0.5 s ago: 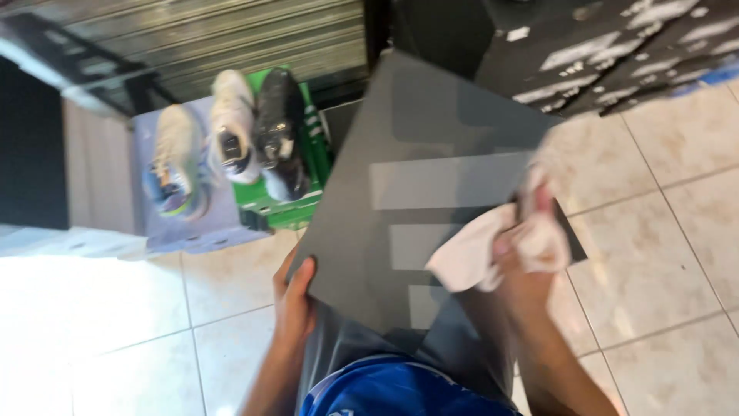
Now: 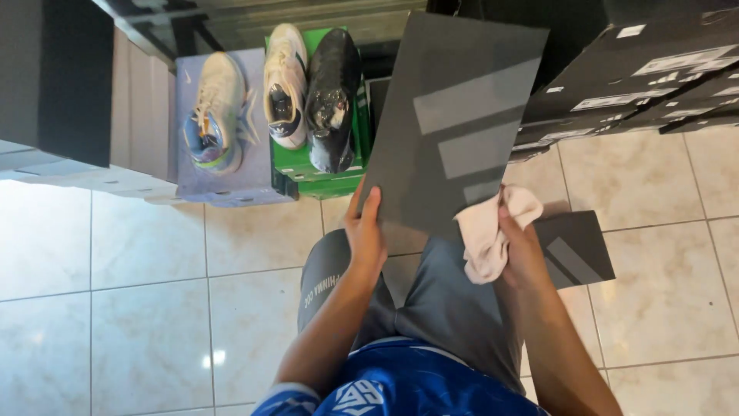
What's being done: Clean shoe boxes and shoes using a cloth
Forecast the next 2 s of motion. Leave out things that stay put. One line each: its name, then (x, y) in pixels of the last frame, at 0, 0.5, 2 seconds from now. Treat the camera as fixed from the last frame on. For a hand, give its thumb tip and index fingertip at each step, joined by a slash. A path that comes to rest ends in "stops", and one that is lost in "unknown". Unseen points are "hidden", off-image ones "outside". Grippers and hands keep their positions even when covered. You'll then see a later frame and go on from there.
dark grey shoe box with three stripes: (456, 125) (432, 116) (383, 122)
pale pink cloth: (491, 231) (476, 158) (604, 277)
dark grey shoe box with three stripes: (572, 250) (572, 250) (551, 245)
left hand: (374, 188)/(365, 174) (400, 158)/(383, 151) (507, 246)/(492, 235)
right hand: (501, 206)/(500, 197) (467, 150)/(478, 146) (611, 258)/(612, 267)

